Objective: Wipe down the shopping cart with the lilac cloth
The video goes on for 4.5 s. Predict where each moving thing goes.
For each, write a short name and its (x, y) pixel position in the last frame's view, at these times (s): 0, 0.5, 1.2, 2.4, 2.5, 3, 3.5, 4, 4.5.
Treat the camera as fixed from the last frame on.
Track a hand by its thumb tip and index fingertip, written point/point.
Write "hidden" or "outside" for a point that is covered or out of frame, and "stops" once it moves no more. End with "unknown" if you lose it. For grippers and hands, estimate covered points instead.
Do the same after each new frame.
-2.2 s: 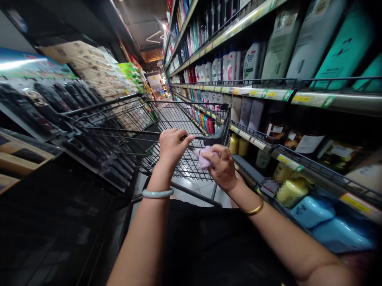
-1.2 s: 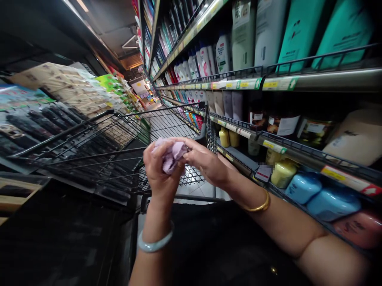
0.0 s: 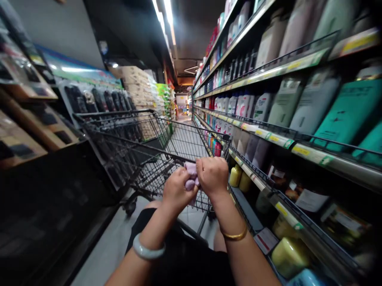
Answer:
lilac cloth: (191, 175) (188, 176) (188, 170) (190, 176) (191, 184) (192, 185) (193, 182) (197, 187) (199, 187)
black wire shopping cart: (160, 155) (154, 159) (153, 160) stops
left hand: (192, 183)/(192, 178) (193, 182)/(190, 172) (188, 171)/(186, 166) (192, 180)/(192, 176) (192, 188)/(192, 183) (193, 191)/(194, 185) (194, 189)/(194, 182) (200, 192)/(201, 185) (201, 195)/(204, 188)

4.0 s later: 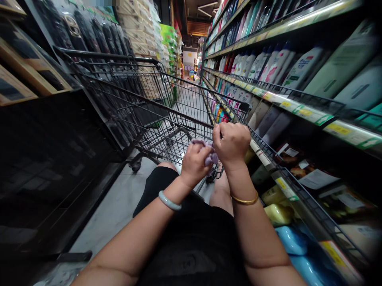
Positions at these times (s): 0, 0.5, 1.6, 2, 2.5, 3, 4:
lilac cloth: (207, 153) (208, 153) (191, 141) (193, 149) (188, 145) (184, 147) (178, 147)
left hand: (209, 157)/(211, 150) (209, 160)/(213, 154) (190, 138)/(190, 134) (193, 146)/(194, 141) (190, 144)/(189, 140) (187, 147)/(185, 143) (179, 149)/(177, 143)

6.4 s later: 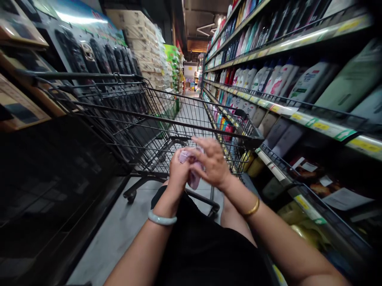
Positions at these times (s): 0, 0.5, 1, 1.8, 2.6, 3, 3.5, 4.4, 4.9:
lilac cloth: (190, 164) (199, 125) (186, 122) (200, 149) (182, 125) (188, 131) (200, 135) (215, 151) (220, 159)
black wire shopping cart: (161, 135) (163, 130) (162, 131) (157, 131) (154, 128) (152, 129) (153, 129) (157, 129) (157, 129)
right hand: (190, 163)/(188, 145) (199, 138)/(192, 129) (185, 139)/(176, 133) (199, 156)/(194, 145) (179, 138)/(174, 125) (186, 139)/(185, 126) (199, 142)/(199, 131) (214, 155)/(215, 148) (219, 162)/(221, 155)

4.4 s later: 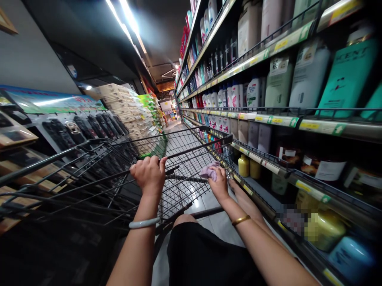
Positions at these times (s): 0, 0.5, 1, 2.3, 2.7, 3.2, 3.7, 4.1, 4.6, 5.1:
lilac cloth: (210, 172) (219, 177) (206, 174) (182, 163) (183, 164) (173, 160) (169, 159) (175, 160) (180, 162) (185, 165)
black wire shopping cart: (152, 173) (152, 174) (152, 174) (146, 175) (141, 174) (143, 173) (142, 167) (144, 166) (146, 163) (153, 163)
left hand: (165, 159)/(157, 167) (165, 159)/(157, 167) (165, 159)/(158, 166) (168, 156)/(162, 163) (160, 158)/(157, 154) (152, 161)/(140, 174) (158, 157)/(146, 169) (160, 156)/(148, 167) (160, 157)/(148, 168) (165, 156)/(152, 166)
right hand: (212, 176)/(209, 169) (219, 180)/(218, 173) (204, 181)/(201, 172) (181, 170)/(179, 160) (183, 170)/(181, 160) (175, 169)/(174, 158) (168, 164)/(168, 154) (174, 165)/(175, 155) (180, 167)/(181, 158) (186, 169)/(187, 161)

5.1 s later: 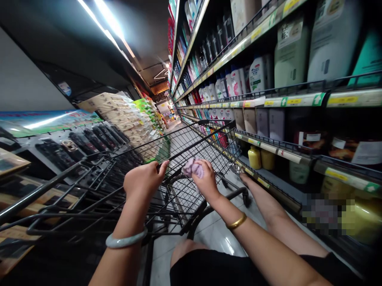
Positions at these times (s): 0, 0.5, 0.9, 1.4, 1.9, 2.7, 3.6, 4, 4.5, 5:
lilac cloth: (193, 168) (200, 169) (192, 169) (190, 168) (195, 164) (200, 177) (169, 170) (161, 175) (164, 185) (162, 183)
left hand: (168, 163)/(156, 175) (175, 159)/(162, 172) (175, 159)/(163, 172) (176, 159)/(163, 172) (176, 159)/(163, 173) (175, 158)/(163, 172) (153, 173)/(141, 190) stops
right hand: (194, 172)/(194, 164) (199, 172)/(198, 163) (194, 176)/(191, 166) (191, 173)/(189, 163) (197, 168)/(196, 158) (199, 181)/(198, 172) (172, 180)/(168, 169) (161, 183)/(158, 170) (168, 192)/(163, 179) (165, 193)/(161, 180)

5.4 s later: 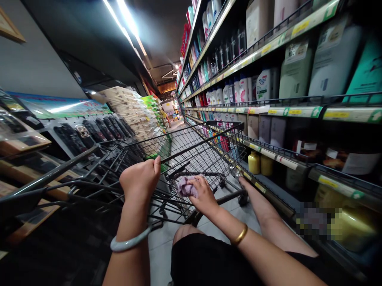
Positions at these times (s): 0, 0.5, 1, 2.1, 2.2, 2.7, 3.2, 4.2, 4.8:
lilac cloth: (187, 187) (189, 189) (191, 187) (171, 176) (182, 182) (192, 187) (184, 175) (140, 171) (161, 171)
black wire shopping cart: (164, 167) (165, 166) (169, 164) (169, 164) (169, 164) (169, 164) (169, 164) (181, 170) (187, 169)
left hand: (159, 159)/(153, 173) (159, 158)/(153, 174) (199, 198)/(190, 174) (179, 181)/(175, 173) (185, 189)/(184, 179) (197, 195)/(198, 184) (190, 181)/(189, 173) (159, 176)/(149, 168) (171, 175)/(164, 166)
right hand: (190, 194)/(186, 183) (192, 195)/(190, 183) (193, 172)/(186, 173) (253, 252)/(254, 259) (254, 258)/(256, 266) (250, 245)/(252, 248) unknown

